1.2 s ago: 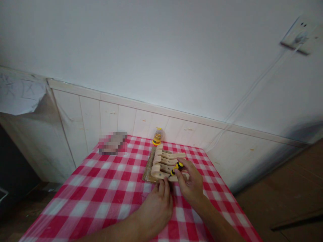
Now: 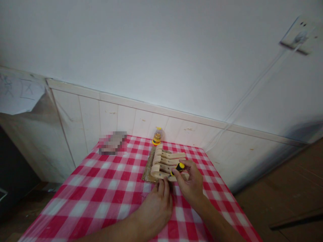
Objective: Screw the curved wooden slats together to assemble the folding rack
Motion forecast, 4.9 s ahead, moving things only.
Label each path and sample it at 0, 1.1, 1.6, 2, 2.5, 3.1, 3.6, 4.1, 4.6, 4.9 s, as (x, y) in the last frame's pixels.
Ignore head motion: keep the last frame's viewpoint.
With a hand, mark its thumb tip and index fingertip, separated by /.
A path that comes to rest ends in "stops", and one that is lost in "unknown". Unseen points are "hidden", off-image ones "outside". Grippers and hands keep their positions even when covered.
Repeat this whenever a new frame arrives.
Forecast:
yellow and black screwdriver: (178, 169) (177, 168) (173, 167) (171, 166) stops
right hand: (176, 167)/(178, 161) (175, 166)/(178, 161) (173, 169)/(176, 159) (171, 169)/(173, 159) stops

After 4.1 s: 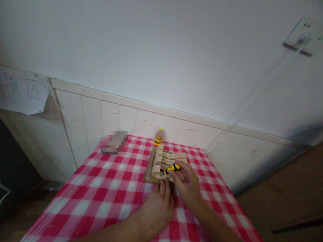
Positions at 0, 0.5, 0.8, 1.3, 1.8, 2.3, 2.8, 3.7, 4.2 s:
yellow and black screwdriver: (172, 169) (171, 168) (171, 169) (170, 169) (171, 168) (179, 167) (179, 168) (179, 168) (173, 169)
right hand: (172, 170)/(173, 161) (172, 170)/(174, 161) (172, 170)/(174, 161) (173, 172)/(172, 162) (172, 170)/(174, 161) (181, 167)/(182, 159) (180, 168)/(178, 159) (178, 168)/(183, 160) (173, 170)/(173, 161)

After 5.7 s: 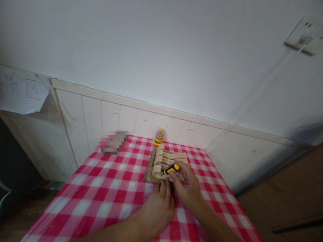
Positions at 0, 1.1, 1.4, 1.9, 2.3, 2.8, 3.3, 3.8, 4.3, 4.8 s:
yellow and black screwdriver: (171, 169) (179, 168) (179, 168) (179, 168) (179, 168) (180, 168) (173, 169) stops
right hand: (172, 172)/(173, 161) (180, 168)/(180, 160) (181, 168)/(179, 158) (179, 168)/(178, 159) (178, 167)/(179, 159) (178, 167)/(180, 160) (174, 170)/(174, 161) (173, 172)/(171, 161) (171, 170)/(174, 161) (170, 170)/(174, 162)

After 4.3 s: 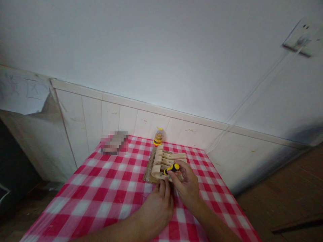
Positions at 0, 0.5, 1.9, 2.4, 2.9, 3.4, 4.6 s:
yellow and black screwdriver: (171, 169) (172, 170) (179, 168) (178, 168) (173, 169) stops
right hand: (171, 170)/(173, 161) (170, 170)/(173, 162) (177, 168)/(179, 161) (177, 168)/(180, 160) (172, 171)/(174, 160) (172, 172)/(170, 159) (171, 171)/(172, 162)

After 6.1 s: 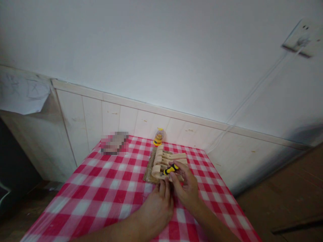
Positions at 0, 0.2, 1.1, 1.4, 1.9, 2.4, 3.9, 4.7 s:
yellow and black screwdriver: (171, 169) (172, 168) (172, 169) (172, 170) (172, 169) (173, 170) (179, 167) (177, 169)
right hand: (173, 172)/(172, 162) (173, 170)/(173, 160) (172, 170)/(175, 162) (173, 171)/(176, 162) (173, 169)/(174, 161) (172, 170)/(176, 164) (179, 167)/(182, 159) (179, 169)/(179, 160)

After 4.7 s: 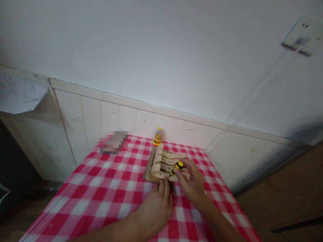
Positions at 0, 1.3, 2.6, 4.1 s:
right hand: (178, 168)/(178, 160) (178, 166)/(179, 159) (177, 166)/(181, 162) (172, 172)/(170, 158)

